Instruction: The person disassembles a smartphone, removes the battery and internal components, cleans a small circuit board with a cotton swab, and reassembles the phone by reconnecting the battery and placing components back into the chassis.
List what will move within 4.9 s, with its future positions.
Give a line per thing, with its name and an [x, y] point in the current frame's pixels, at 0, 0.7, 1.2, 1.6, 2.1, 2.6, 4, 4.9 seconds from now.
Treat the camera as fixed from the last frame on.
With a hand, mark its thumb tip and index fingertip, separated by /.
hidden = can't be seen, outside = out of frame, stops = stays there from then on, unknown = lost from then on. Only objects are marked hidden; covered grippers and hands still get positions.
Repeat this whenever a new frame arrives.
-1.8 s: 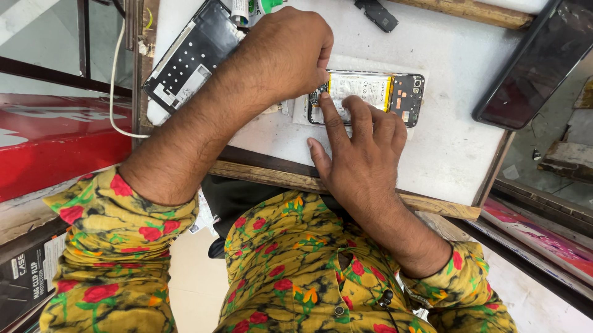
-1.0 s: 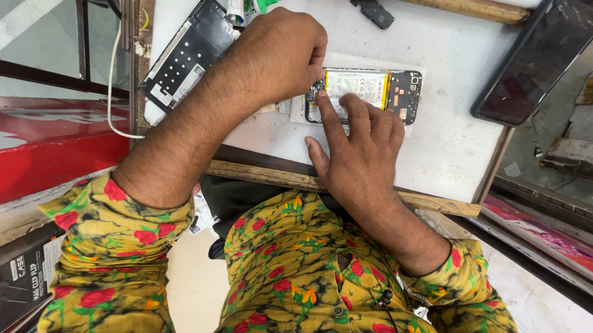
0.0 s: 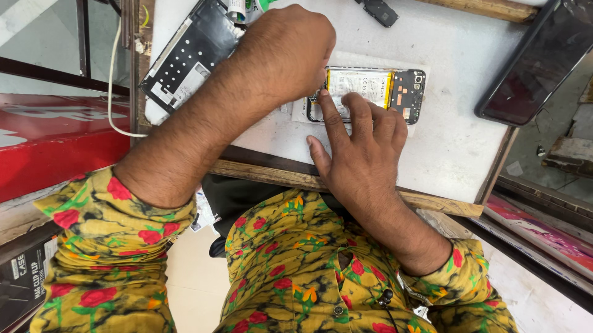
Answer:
left hand: [317, 70]/[311, 61] [314, 88]/[311, 64] [304, 72]/[308, 56] [302, 110]/[317, 88] [300, 106]/[318, 89] [297, 111]/[319, 91] [296, 111]/[318, 100] [303, 132]/[316, 107]
right hand: [313, 139]/[325, 96] [313, 141]/[325, 99] [317, 144]/[331, 100] [318, 145]/[328, 101] [319, 144]/[320, 110] [317, 143]/[321, 109] [325, 154]/[326, 126] [327, 149]/[326, 123]

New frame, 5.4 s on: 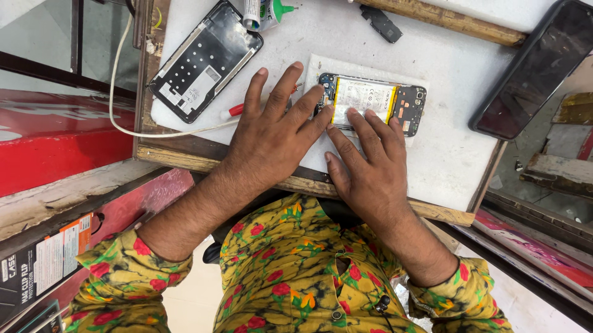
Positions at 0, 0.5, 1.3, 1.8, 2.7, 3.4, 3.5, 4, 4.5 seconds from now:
left hand: [319, 129]/[325, 108] [319, 119]/[326, 97] [306, 125]/[325, 106] [307, 130]/[323, 110] [307, 117]/[326, 88] [308, 116]/[331, 92] [302, 114]/[321, 88] [292, 115]/[302, 95] [316, 135]/[322, 107]
right hand: [330, 157]/[331, 129] [330, 155]/[330, 129] [351, 125]/[335, 100] [353, 117]/[331, 95] [370, 147]/[356, 118] [357, 166]/[349, 145] stops

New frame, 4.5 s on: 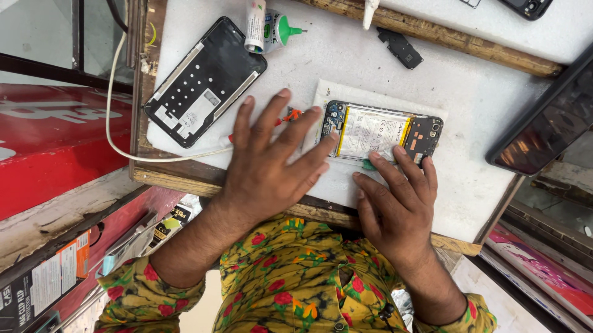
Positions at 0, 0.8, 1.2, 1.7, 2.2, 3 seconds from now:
left hand: [324, 166]/[331, 140] [259, 147]/[259, 130] [281, 149]/[284, 133] [298, 140]/[302, 122] [300, 140]/[303, 123] [300, 131]/[303, 120]
right hand: [366, 194]/[358, 177] [368, 198]/[360, 190] [350, 186]/[348, 165] [325, 162]/[330, 124] stops

